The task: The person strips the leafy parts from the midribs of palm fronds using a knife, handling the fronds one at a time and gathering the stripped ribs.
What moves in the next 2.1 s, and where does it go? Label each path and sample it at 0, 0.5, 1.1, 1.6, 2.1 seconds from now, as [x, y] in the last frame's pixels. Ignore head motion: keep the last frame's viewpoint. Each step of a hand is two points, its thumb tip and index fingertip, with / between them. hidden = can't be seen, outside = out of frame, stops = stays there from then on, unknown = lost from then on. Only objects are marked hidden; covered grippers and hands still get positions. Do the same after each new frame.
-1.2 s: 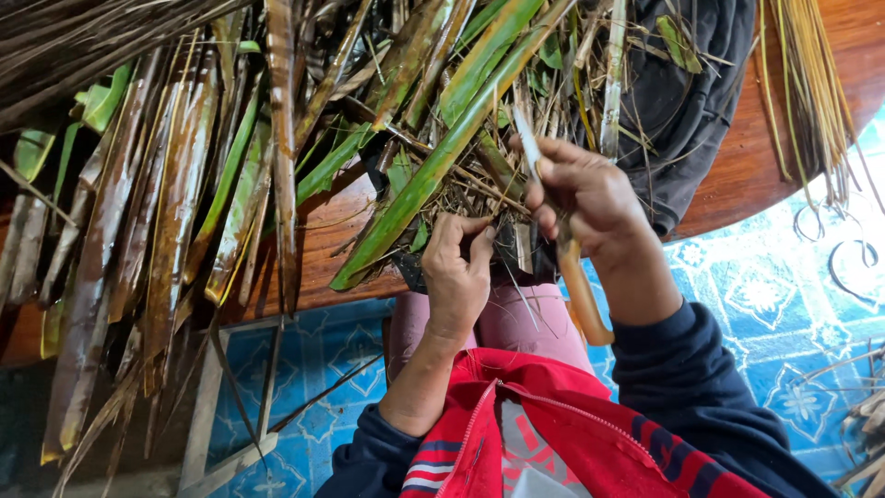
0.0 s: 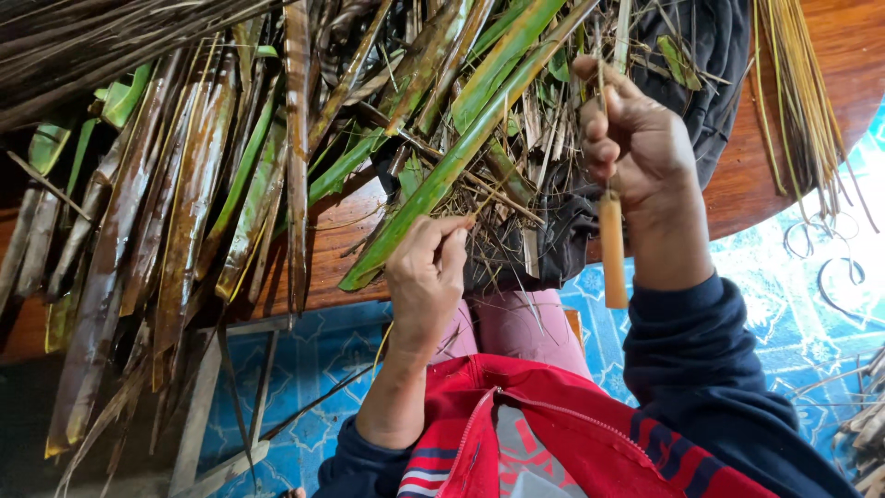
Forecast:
knife with orange wooden handle: [608, 187] [553, 257] [537, 254] [527, 284] [562, 226]
thin palm midrib: [473, 219] [500, 194] [481, 203] [476, 229] [505, 214]
left hand: [455, 229]/[464, 221] [480, 185]/[488, 186] [466, 203]/[475, 204] [467, 228]/[469, 232] [497, 235]/[502, 224]
right hand: [594, 93]/[573, 68] [538, 189]/[523, 147] [520, 180]/[503, 144] [499, 218]/[482, 189] [554, 148]/[527, 123]

